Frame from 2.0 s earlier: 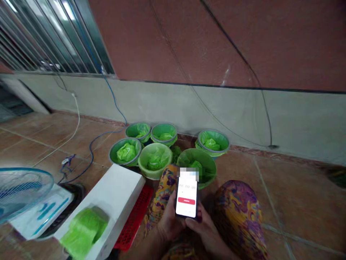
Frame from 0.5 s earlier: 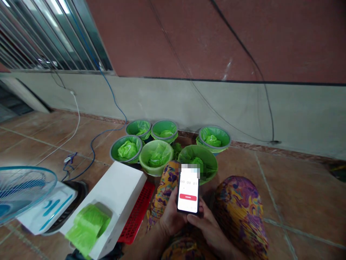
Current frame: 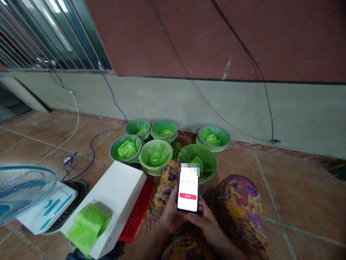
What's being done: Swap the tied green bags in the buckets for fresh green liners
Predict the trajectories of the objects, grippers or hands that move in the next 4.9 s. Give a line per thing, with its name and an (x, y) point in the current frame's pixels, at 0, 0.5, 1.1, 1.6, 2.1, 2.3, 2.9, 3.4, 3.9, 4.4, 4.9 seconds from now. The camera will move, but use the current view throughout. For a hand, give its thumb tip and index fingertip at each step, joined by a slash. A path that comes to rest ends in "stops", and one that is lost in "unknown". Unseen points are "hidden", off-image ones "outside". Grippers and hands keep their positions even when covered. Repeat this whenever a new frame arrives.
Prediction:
black smartphone: (188, 189) (188, 189) (187, 189) (187, 189) (187, 189) (188, 188) (174, 184) (130, 188) (129, 196) stops
left hand: (180, 185)/(197, 191) (179, 186)/(197, 194) (179, 186)/(196, 192) (179, 185)/(196, 191) (179, 186)/(196, 192) (179, 186)/(196, 192) (165, 184)/(185, 187) (124, 193)/(138, 186) (125, 199)/(135, 193) (126, 198)/(137, 192) (120, 205)/(132, 198)
right hand: (190, 214)/(189, 196) (189, 215)/(189, 195) (189, 215)/(189, 194) (189, 215)/(189, 195) (189, 215)/(189, 195) (189, 215)/(189, 195) (180, 210)/(183, 186) (166, 204)/(168, 191) (168, 204)/(169, 195) (168, 204)/(169, 197) unknown

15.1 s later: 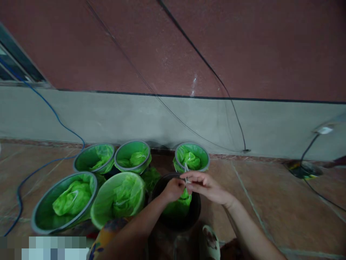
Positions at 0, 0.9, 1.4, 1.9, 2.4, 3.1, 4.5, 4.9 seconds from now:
left hand: (185, 187)/(187, 193) (179, 185)/(182, 186) (185, 182)/(191, 183) (184, 179)/(187, 178) (174, 179)/(174, 186) (187, 183)/(185, 190) (183, 183)/(185, 172) (183, 184)/(184, 177)

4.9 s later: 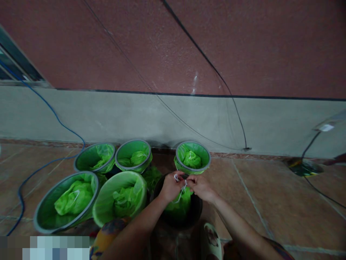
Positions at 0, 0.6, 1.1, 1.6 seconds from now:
left hand: (184, 182)/(185, 175) (182, 203)/(182, 197) (180, 175)/(184, 182) (183, 187)/(185, 188)
right hand: (187, 182)/(186, 187) (189, 187)/(187, 191) (182, 194)/(178, 182) (186, 176)/(183, 182)

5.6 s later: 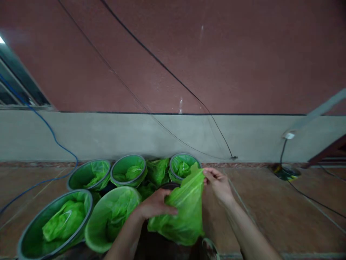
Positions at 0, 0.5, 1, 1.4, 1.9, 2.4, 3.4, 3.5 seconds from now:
green plastic liner: (183, 209) (194, 188) (180, 196) (179, 195) (190, 199) (189, 203) (219, 202) (222, 204)
left hand: (179, 210)/(181, 202) (153, 177)/(153, 177) (138, 168)/(137, 172) (150, 171)/(149, 171) (189, 192)/(185, 174) (187, 191)/(191, 184) (175, 208)/(179, 211) (175, 211)/(178, 213)

